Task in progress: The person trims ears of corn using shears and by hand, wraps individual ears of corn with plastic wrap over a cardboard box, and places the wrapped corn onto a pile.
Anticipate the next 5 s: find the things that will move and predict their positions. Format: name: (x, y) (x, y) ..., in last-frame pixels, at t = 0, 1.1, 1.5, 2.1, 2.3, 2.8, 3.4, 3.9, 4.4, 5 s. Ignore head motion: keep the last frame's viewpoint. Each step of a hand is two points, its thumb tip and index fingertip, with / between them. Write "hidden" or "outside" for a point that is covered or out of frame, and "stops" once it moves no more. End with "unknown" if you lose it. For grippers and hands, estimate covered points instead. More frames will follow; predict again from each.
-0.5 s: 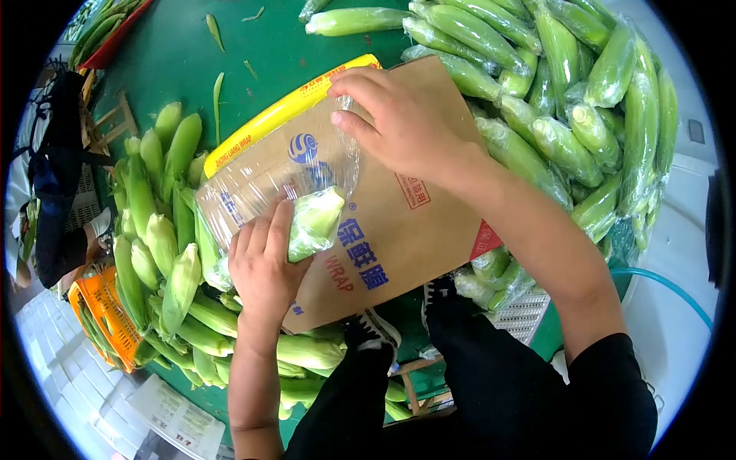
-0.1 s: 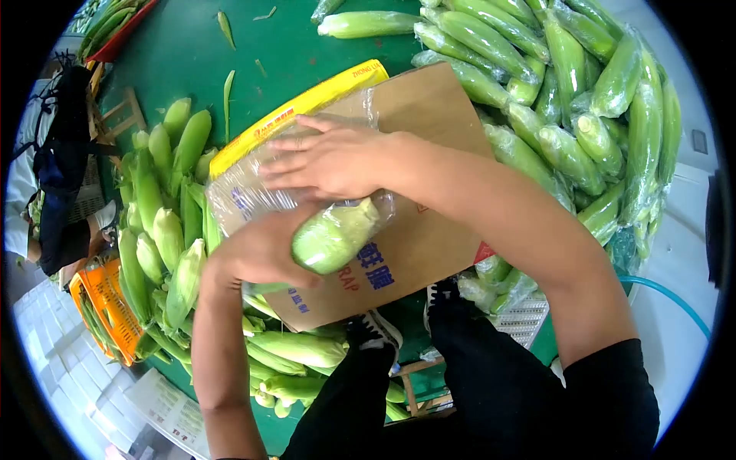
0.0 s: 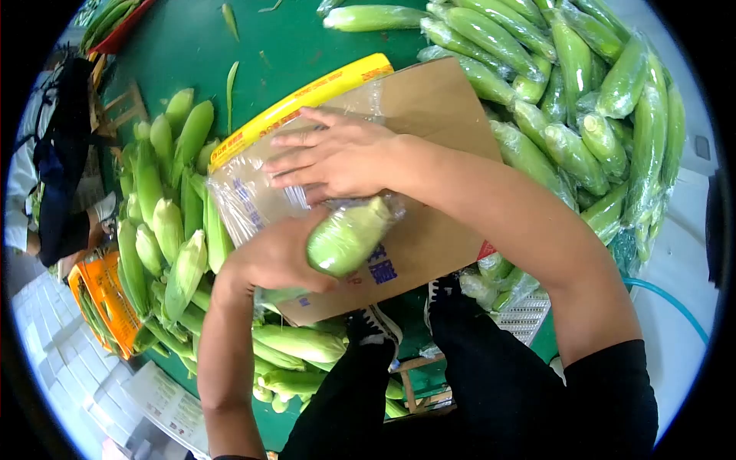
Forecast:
ear of corn in green husk: (329, 244) (402, 284) (512, 290) stops
ear of corn in green husk: (184, 274) (184, 274) (184, 264) (307, 179) (298, 183) (296, 163) (322, 224) (323, 219) (295, 184) (376, 313)
left hand: (331, 287)/(335, 224) (221, 295)/(216, 270) (193, 288)/(161, 270) (313, 207)/(302, 149) (304, 204)/(292, 172) (243, 257)/(239, 249) (342, 237)/(291, 207) (292, 176)/(247, 135) (293, 205)/(288, 146) (370, 347)/(376, 285)
right hand: (310, 193)/(274, 181) (453, 342)/(421, 263) (509, 252)/(534, 233) (353, 171)/(355, 153) (334, 193)/(305, 152) (352, 192)/(327, 140) (350, 231)/(321, 201) (304, 192)/(302, 116) (303, 61)/(301, 33) (313, 244)/(280, 222)

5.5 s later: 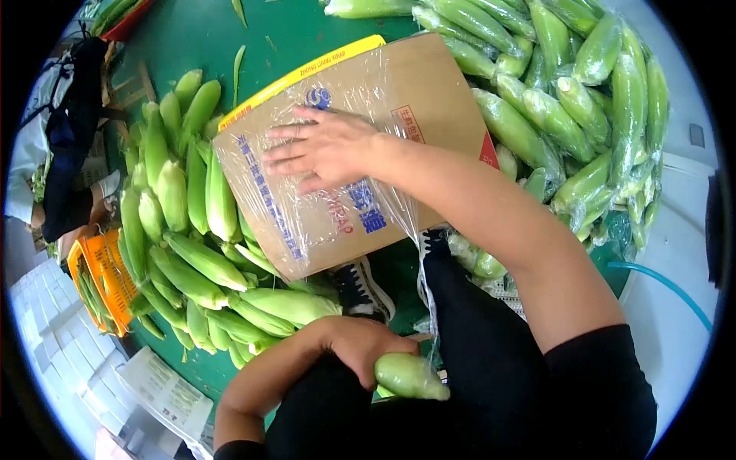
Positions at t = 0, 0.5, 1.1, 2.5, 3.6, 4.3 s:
ear of corn in green husk: (405, 375) outside hidden (467, 320) (636, 290) hidden
left hand: (368, 392)/(412, 369) outside unknown
right hand: (300, 191)/(270, 173) (346, 287)/(324, 262) outside (461, 325)/(456, 310) (571, 331)/(590, 302) outside/(482, 439)

